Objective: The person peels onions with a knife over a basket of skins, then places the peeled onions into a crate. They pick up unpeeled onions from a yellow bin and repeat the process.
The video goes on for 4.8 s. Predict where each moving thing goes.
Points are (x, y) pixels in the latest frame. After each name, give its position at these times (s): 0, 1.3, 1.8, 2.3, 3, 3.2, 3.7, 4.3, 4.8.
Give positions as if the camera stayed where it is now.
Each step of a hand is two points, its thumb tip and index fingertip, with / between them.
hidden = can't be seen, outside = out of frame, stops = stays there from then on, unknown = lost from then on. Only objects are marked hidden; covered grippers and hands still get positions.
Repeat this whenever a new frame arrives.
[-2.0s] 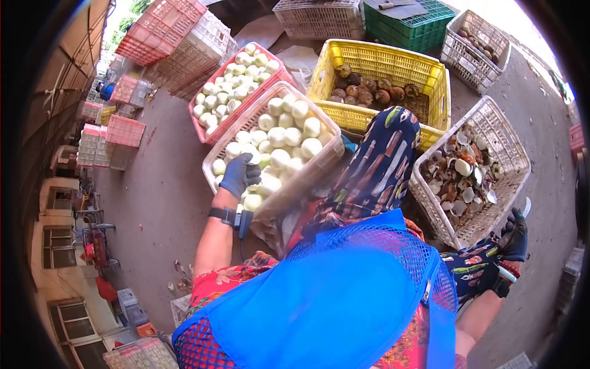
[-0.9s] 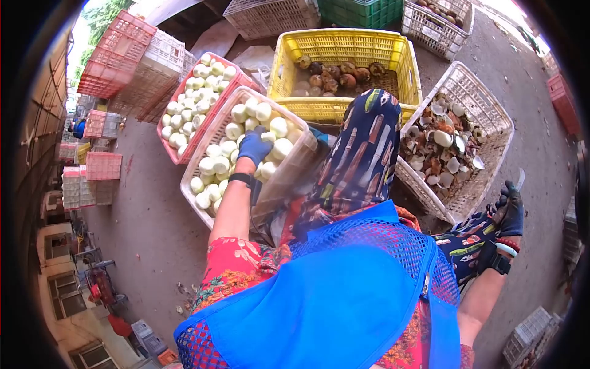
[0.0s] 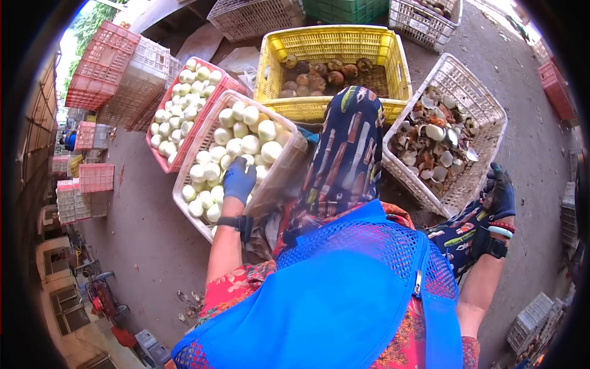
curved knife: hidden (441, 119) (454, 116) (483, 109) (486, 115) (487, 111) (503, 106) (494, 111) (499, 110)
white peeled onion: (434, 132) (434, 132) (449, 120) (467, 101) (474, 107) (475, 109) (487, 107) (480, 108) (469, 97)
left hand: (252, 166)/(245, 162) (282, 122)/(278, 121) (425, 64)/(423, 60) (465, 86)/(467, 93) (470, 105)/(473, 93) (467, 107)/(475, 96) (465, 89)/(472, 90) (476, 106)/(475, 99) (472, 93)/(471, 89)
right hand: (495, 163)/(492, 172) (435, 139)/(445, 125) (449, 120)/(453, 122) (467, 111)/(479, 94) (465, 112)/(484, 100) (465, 113)/(482, 102) (493, 109)/(484, 102) (475, 106)/(482, 105) (479, 111)/(485, 104)

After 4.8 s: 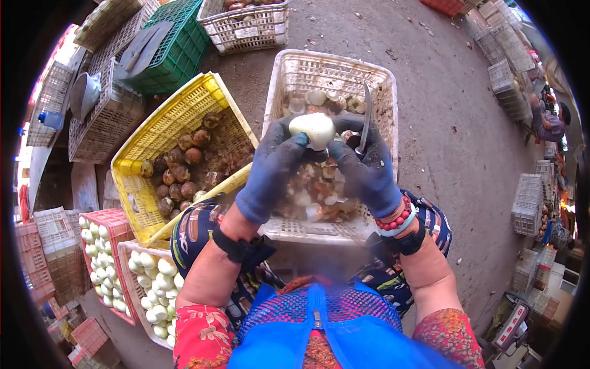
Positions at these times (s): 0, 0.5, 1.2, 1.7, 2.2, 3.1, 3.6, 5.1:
curved knife: (366, 122) (372, 124) (329, 158) (336, 122) (327, 148) (348, 137) (340, 148) (334, 146)
white peeled onion: (312, 130) (308, 135) (306, 134) (311, 145) (295, 134) (289, 155) (292, 162) (296, 146)
left hand: (306, 137)/(308, 118) (307, 144)/(313, 118) (327, 153)/(303, 115) (324, 162)/(308, 125) (313, 152)/(290, 116) (310, 166)/(304, 142) (315, 176)/(294, 138) (305, 168)/(298, 130)
right hand: (333, 149)/(340, 129) (350, 143)/(347, 129) (337, 170)/(334, 134) (335, 151)/(337, 128) (330, 166)/(327, 156) (369, 140)/(351, 202) (356, 153)/(340, 206) (350, 152)/(357, 197)

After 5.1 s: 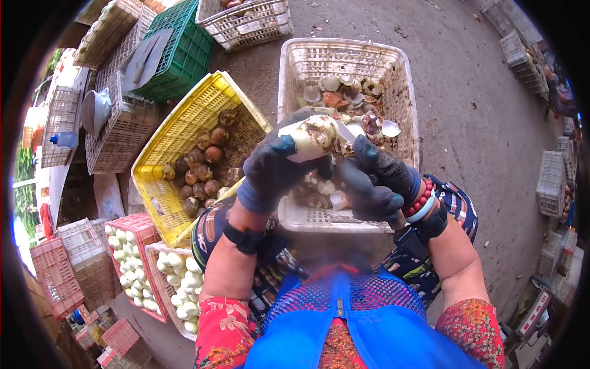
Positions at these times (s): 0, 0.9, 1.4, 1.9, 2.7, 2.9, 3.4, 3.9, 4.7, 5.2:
curved knife: (346, 135) (344, 142) (328, 131) (358, 126) (350, 129) (377, 107) (372, 107) (426, 231) (355, 362) (371, 352)
white peeled onion: (308, 137) (311, 125) (293, 119) (304, 125) (313, 133) (305, 130) (320, 139) (341, 241) (327, 360) (265, 346)
left hand: (319, 159)/(308, 120) (327, 141)/(306, 103) (291, 120)/(291, 106) (296, 129)/(311, 111) (315, 138)/(320, 118) (291, 135)/(314, 119) (330, 162)/(314, 114) (347, 266)/(332, 217) outside/(305, 367) (225, 361)/(286, 365)
right hand: (363, 139)/(374, 187) (346, 160)/(351, 160) (340, 159)/(346, 151) (343, 160)/(341, 143) (357, 140)/(357, 127) (358, 125)/(353, 131) (350, 128)/(345, 124) (371, 266)/(378, 250) outside/(338, 358) (349, 357)/(347, 348)

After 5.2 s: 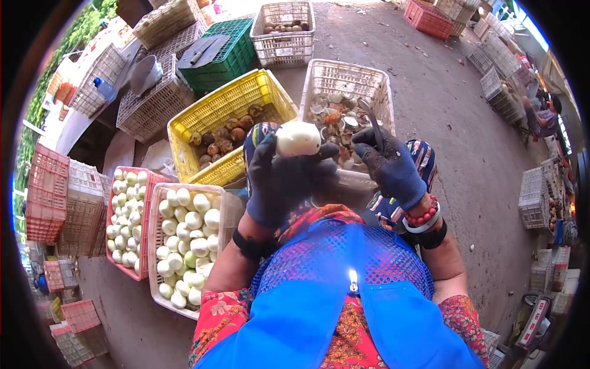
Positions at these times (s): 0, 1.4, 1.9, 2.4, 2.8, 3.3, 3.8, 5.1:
curved knife: (373, 125) (346, 130) (424, 122) (415, 123) (417, 125) (418, 124) (418, 123) (412, 117)
white peeled onion: (298, 139) (312, 151) (226, 189) (184, 256) (181, 235) (199, 202) (201, 202) hidden
left hand: (266, 136)/(318, 133) (288, 141)/(323, 145) (203, 192)/(235, 185) (171, 259)/(183, 253) (171, 241)/(184, 233) (212, 202)/(207, 205) (209, 213)/(206, 219) (219, 207)/(219, 208)
right hand: (361, 147)/(357, 143) (335, 158)/(337, 161) (423, 123)/(416, 117) (413, 125)/(403, 119) (414, 129)/(403, 121) (414, 127)/(403, 120) (412, 128)/(401, 121) (407, 125)/(398, 121)

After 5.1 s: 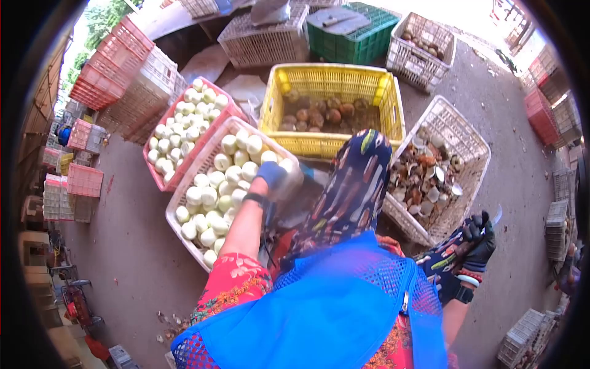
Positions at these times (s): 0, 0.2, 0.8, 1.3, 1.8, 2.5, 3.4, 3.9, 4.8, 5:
curved knife: (496, 219) (496, 223) (498, 233) (496, 233) (499, 239) (504, 247) (504, 246) (525, 204) (470, 145) (465, 149)
left hand: (283, 175)/(282, 176) (285, 174)/(281, 175) (283, 225)/(278, 223) (291, 242)/(289, 240) (297, 233)/(294, 230) (337, 217)/(332, 213) (326, 219)/(321, 216) (306, 200)/(296, 199) (332, 117)/(326, 116) (353, 113)/(350, 107)
right hand: (489, 222)/(484, 213) (490, 224)/(485, 216) (491, 233)/(487, 226) (490, 232)/(485, 226) (492, 239)/(486, 232) (493, 247)/(491, 248) (495, 248)/(492, 246) (521, 193)/(516, 193) (467, 149)/(459, 153) (464, 156)/(456, 159)

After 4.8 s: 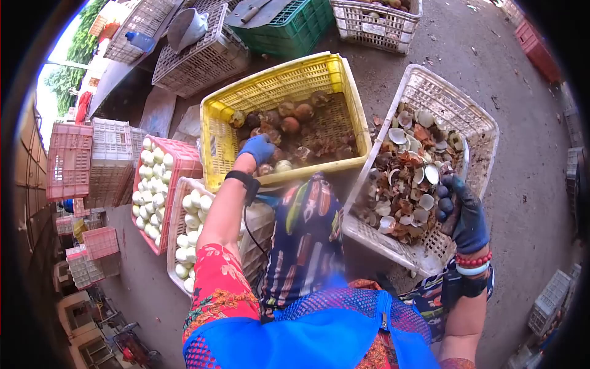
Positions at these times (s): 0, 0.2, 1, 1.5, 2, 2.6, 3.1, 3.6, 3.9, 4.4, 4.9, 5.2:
curved knife: (464, 166) (458, 163) (447, 151) (438, 153) (485, 172) (473, 179) (468, 184) (460, 190) (457, 190) (457, 183) (484, 185) (490, 177)
dirty unpeeled onion: (319, 99) (319, 99) (331, 123) (351, 111) (443, 186) (441, 165) (439, 169) (432, 175) (441, 172) (445, 165) (446, 159) (462, 169)
left hand: (275, 145)/(270, 143) (303, 125)/(299, 116) (335, 137)/(336, 123) (339, 65)/(372, 94) (444, 157)/(448, 164) (456, 168)/(454, 153) (452, 171)/(451, 153) (436, 193)/(446, 154) (445, 190)/(453, 148) (447, 142)/(453, 146) (456, 161)/(455, 137) (466, 167)/(472, 157)
right hand: (459, 176)/(446, 181) (455, 180)/(444, 182) (443, 169)/(434, 172) (423, 178)/(414, 173) (480, 191)/(470, 172) (477, 197)/(458, 200) (468, 204)/(454, 201) (461, 206)/(448, 208) (452, 199)/(441, 197) (444, 192)/(448, 178) (468, 193)/(476, 168) (454, 188)/(475, 171)

